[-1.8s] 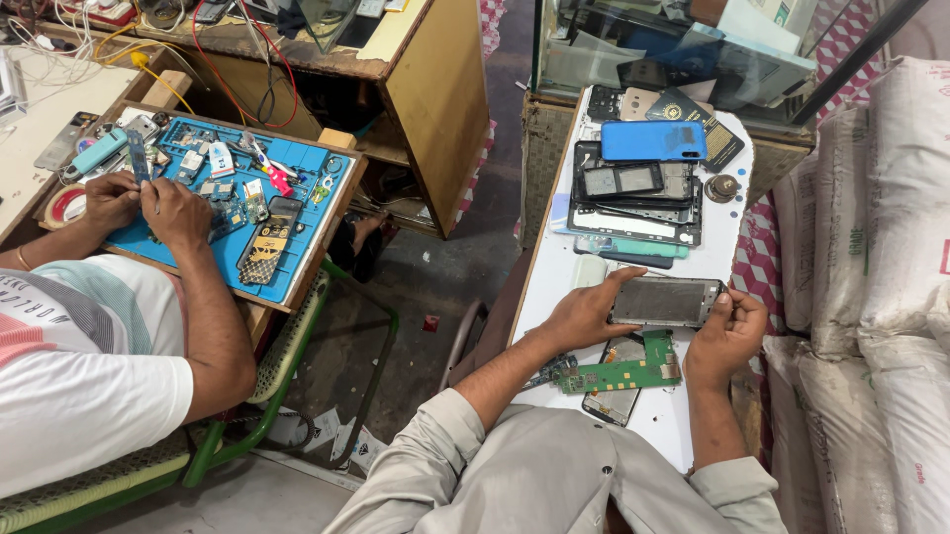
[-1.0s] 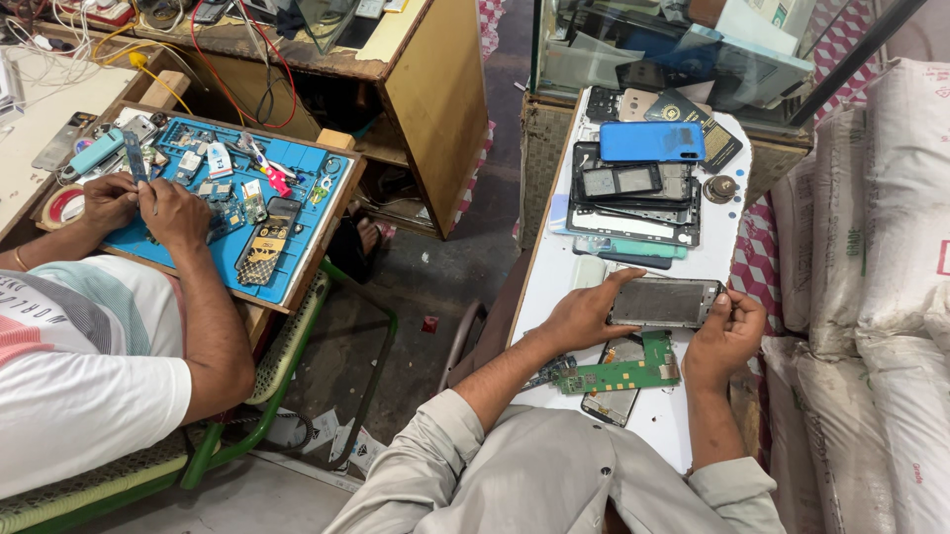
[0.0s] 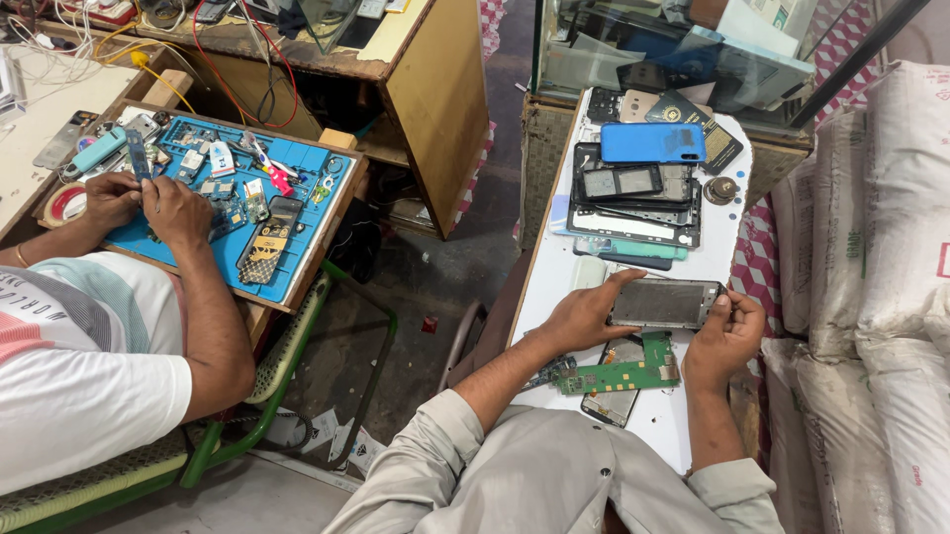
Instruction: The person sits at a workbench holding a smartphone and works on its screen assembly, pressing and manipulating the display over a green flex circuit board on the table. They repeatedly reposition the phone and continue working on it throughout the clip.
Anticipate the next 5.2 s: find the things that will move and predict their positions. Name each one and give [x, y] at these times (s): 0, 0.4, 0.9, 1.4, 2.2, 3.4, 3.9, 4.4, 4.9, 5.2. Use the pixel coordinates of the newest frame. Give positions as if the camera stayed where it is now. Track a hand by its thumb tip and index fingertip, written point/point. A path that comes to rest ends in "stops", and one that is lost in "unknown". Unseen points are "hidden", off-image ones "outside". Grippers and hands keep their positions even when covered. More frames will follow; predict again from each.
right hand: [722, 297]/[727, 295] [723, 297]/[728, 296] [723, 297]/[727, 295] [722, 297]/[726, 296] [720, 298]/[725, 296] [725, 300]/[730, 298] [675, 302]/[678, 293] [667, 303]/[669, 297] [662, 306]/[664, 299] [658, 305]/[659, 299]

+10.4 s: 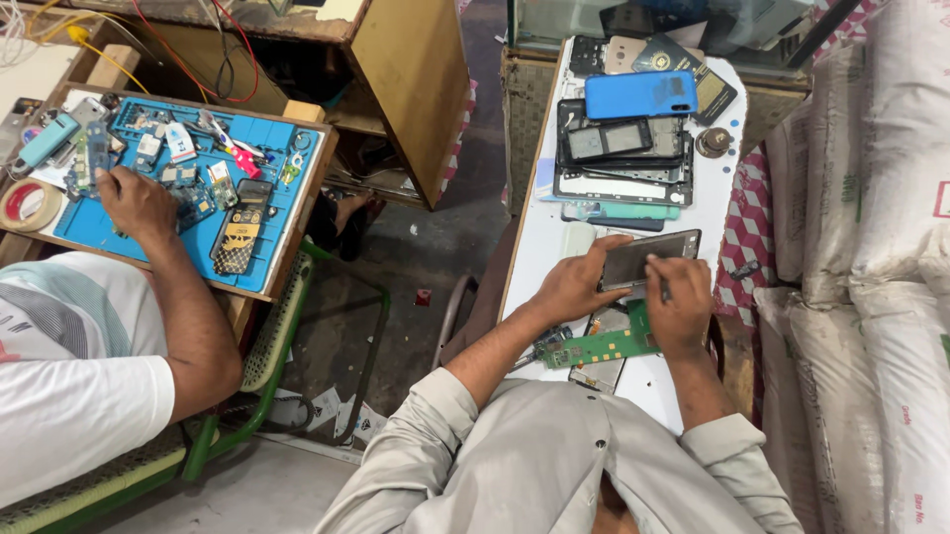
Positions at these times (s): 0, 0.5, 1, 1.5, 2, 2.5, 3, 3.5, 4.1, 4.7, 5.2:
left hand: [626, 295]/[624, 236] [628, 295]/[622, 233] [629, 294]/[624, 233] [625, 296]/[619, 234] [625, 299]/[618, 237] [624, 301]/[619, 239] [621, 305]/[618, 247] [619, 308]/[615, 250] [616, 311]/[608, 252] [613, 308]/[601, 258] [615, 310]/[599, 261]

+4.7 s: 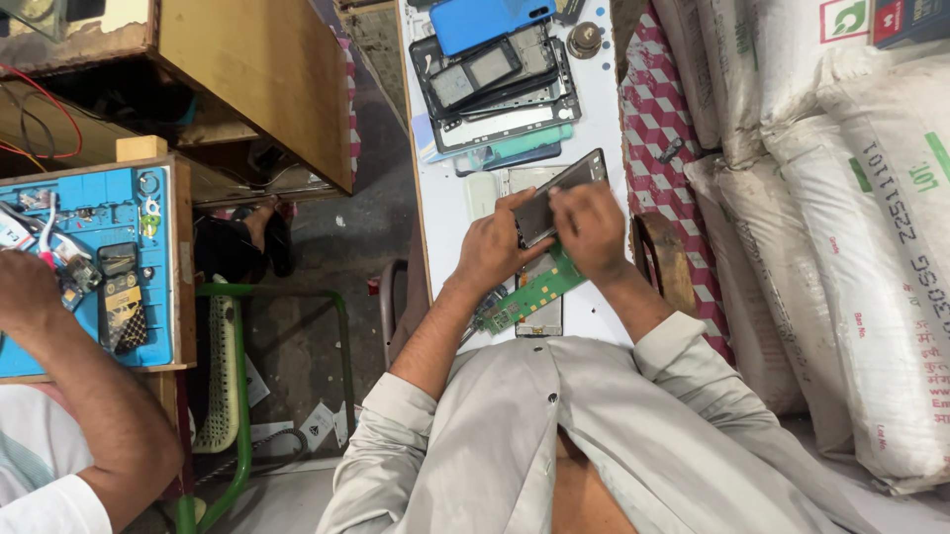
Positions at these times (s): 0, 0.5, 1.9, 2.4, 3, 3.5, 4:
smartphone screen assembly with dark display: [558, 199] [559, 198] [578, 189] [575, 190] [560, 197] stops
left hand: [549, 242]/[520, 198] [552, 244]/[520, 201] [565, 232]/[545, 180] [563, 233]/[545, 178] [549, 243]/[524, 197] stops
right hand: [559, 197]/[559, 190] [563, 192]/[565, 189] [589, 177]/[589, 170] [589, 175]/[590, 170] [574, 190]/[571, 179] stops

